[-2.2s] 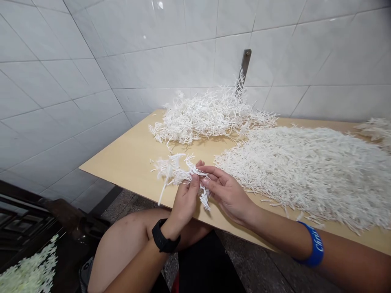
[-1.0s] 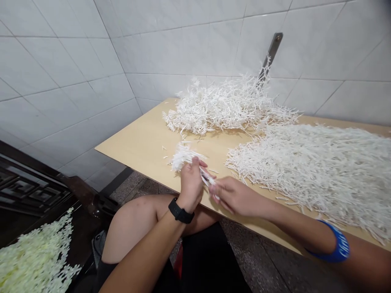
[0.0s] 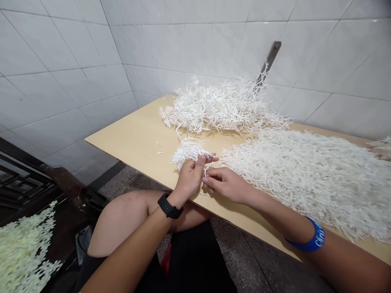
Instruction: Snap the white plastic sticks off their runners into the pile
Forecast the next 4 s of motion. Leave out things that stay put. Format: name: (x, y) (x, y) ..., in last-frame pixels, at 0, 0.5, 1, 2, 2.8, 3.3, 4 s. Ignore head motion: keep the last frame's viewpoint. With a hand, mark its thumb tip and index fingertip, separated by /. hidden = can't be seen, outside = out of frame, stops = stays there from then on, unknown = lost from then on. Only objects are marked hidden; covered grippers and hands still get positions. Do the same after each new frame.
bunch of white plastic runners with sticks: (191, 155) (171, 153) (187, 153) (192, 154) (199, 155) (189, 150) (203, 156)
left hand: (206, 156)/(215, 163) (179, 149)/(190, 150) (202, 154)/(211, 164) (207, 156)/(213, 166) (211, 162)/(213, 179) (196, 151)/(200, 164) (202, 157)/(202, 177)
right hand: (204, 179)/(211, 191) (215, 174)/(203, 164) (229, 159)/(218, 152) (210, 179)/(214, 186) (213, 169)/(222, 180) (221, 169)/(216, 171) (212, 164)/(214, 172)

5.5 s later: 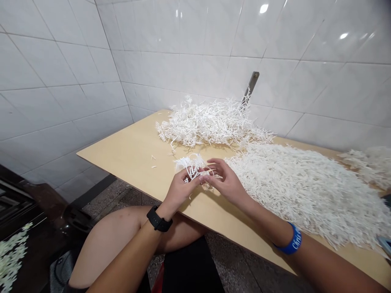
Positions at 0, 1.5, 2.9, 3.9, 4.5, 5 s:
bunch of white plastic runners with sticks: (194, 168) (171, 168) (194, 173) (203, 167) (191, 166) (180, 165)
left hand: (205, 177)/(203, 172) (191, 167)/(196, 166) (201, 188)/(198, 203) (210, 182)/(213, 172) (190, 164)/(198, 168) (184, 162)/(192, 156)
right hand: (205, 177)/(207, 164) (217, 180)/(209, 183) (209, 180)/(196, 177) (198, 188)/(202, 201) (194, 189)/(200, 203) (227, 176)/(210, 165)

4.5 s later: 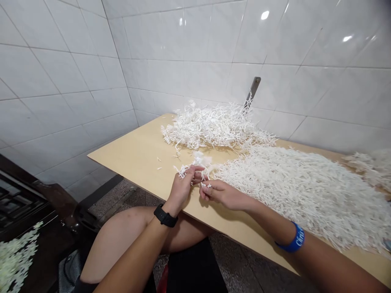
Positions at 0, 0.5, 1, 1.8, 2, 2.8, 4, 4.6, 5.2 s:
bunch of white plastic runners with sticks: (195, 167) (186, 166) (184, 168) (186, 168) (187, 170) (183, 170) (176, 168) (175, 168) (170, 162)
left hand: (195, 166)/(202, 169) (189, 163)/(197, 158) (187, 163)/(194, 169) (193, 167)/(205, 162) (189, 165)/(199, 168) (193, 169)/(201, 160) (183, 164)/(190, 162) (193, 171)/(197, 162) (201, 181)/(206, 163)
right hand: (200, 189)/(204, 202) (230, 177)/(214, 167) (203, 190)/(207, 202) (190, 171)/(198, 181) (189, 184)/(199, 193) (205, 180)/(204, 168) (208, 183)/(204, 188) (218, 176)/(210, 170) (211, 183)/(203, 170)

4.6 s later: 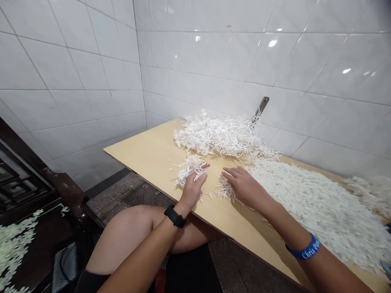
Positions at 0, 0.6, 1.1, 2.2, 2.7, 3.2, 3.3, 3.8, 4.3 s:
bunch of white plastic runners with sticks: (190, 169) (189, 163) (201, 169) (196, 169) (198, 166) (202, 165) (203, 166) (199, 169) (189, 163)
left hand: (207, 174)/(211, 167) (216, 184)/(222, 167) (224, 189)/(228, 167) (217, 175)/(216, 173) (222, 177)/(218, 167) (222, 175)/(224, 174) (224, 176)/(226, 175) (201, 162)/(202, 170) (213, 171)/(216, 164)
right hand: (227, 182)/(219, 176) (222, 187)/(214, 175) (219, 183)/(220, 196) (222, 181)/(215, 179) (218, 180)/(211, 178) (222, 179)/(214, 186) (222, 179)/(214, 187) (215, 194)/(222, 209) (235, 178)/(220, 167)

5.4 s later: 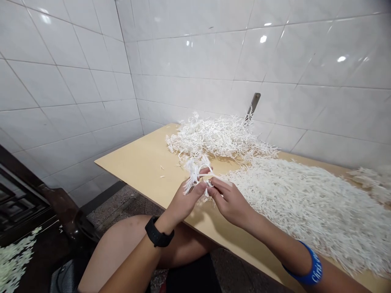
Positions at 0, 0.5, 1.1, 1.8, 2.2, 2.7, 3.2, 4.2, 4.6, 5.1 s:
bunch of white plastic runners with sticks: (196, 173) (185, 173) (168, 156) (187, 173) (186, 173) (192, 176) (199, 184) (199, 190) (190, 185) (174, 174)
left hand: (204, 183)/(211, 173) (197, 184)/(200, 180) (170, 167)/(170, 165) (201, 179)/(202, 185) (201, 180)/(200, 185) (207, 185)/(207, 187) (214, 199)/(215, 194) (220, 197)/(223, 185) (217, 191)/(219, 192) (197, 170)/(196, 173)
right hand: (208, 187)/(210, 197) (208, 191)/(211, 203) (236, 184)/(242, 198) (233, 182)/(233, 186) (235, 182)/(232, 183) (242, 189)/(228, 177) (217, 194)/(217, 194) (212, 200)/(219, 208) (214, 197)/(222, 213) (219, 195)/(222, 209)

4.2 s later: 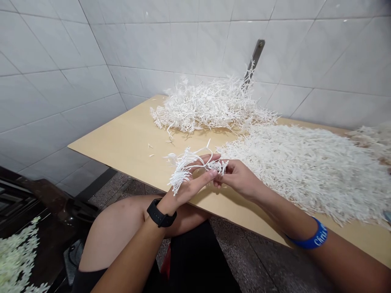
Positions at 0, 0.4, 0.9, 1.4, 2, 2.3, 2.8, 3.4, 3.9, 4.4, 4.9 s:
bunch of white plastic runners with sticks: (191, 166) (181, 162) (159, 151) (173, 156) (184, 159) (189, 158) (171, 156) (176, 155) (171, 156) (164, 153) (168, 152)
left hand: (216, 171)/(219, 157) (213, 164)/(215, 166) (187, 144)/(187, 148) (200, 155)/(200, 155) (214, 161)/(212, 164) (218, 164)/(216, 169) (200, 151)/(195, 155) (210, 156)/(205, 165) (200, 155)/(200, 165) (192, 151)/(197, 160) (205, 171)/(202, 176)
right hand: (208, 176)/(215, 182) (209, 172)/(219, 187) (216, 169)/(219, 183) (228, 157)/(233, 167) (213, 168)/(221, 178) (214, 171)/(223, 184) (225, 162)/(214, 159) (220, 159)/(214, 155) (217, 150)/(218, 155) (202, 143)/(204, 147) (212, 132)/(225, 153)

